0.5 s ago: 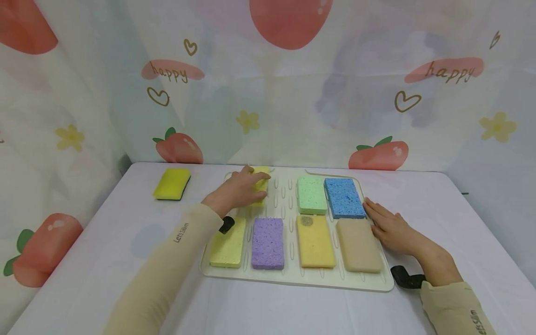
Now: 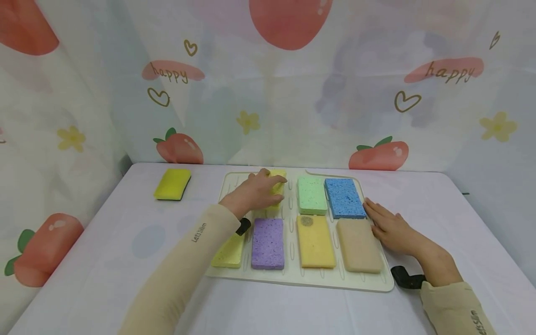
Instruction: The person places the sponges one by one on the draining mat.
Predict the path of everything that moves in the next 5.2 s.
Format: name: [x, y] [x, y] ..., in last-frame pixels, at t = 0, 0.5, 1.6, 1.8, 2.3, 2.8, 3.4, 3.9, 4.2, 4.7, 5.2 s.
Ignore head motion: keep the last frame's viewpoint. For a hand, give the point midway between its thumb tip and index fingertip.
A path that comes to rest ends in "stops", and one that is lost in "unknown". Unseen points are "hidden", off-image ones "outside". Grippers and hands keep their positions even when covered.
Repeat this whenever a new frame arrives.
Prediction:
yellow sponge with dark green scouring pad: [173, 184] [173, 184] [173, 184] [173, 184] [173, 184] [173, 184] [173, 184] [172, 183] [172, 183] [175, 181] [188, 179]
left hand: [294, 189] [299, 193] [291, 186] [286, 183] [262, 175] [231, 176] [202, 178] [190, 180] [189, 181] [191, 179] [206, 176]

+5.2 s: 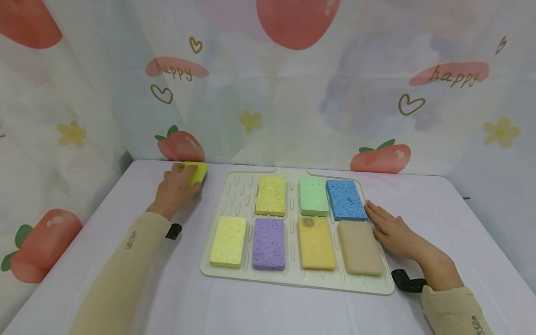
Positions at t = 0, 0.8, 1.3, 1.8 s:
yellow sponge with dark green scouring pad: [190, 177] [216, 183] [229, 189] [236, 190]
left hand: [207, 175] [233, 179] [248, 185] [256, 189]

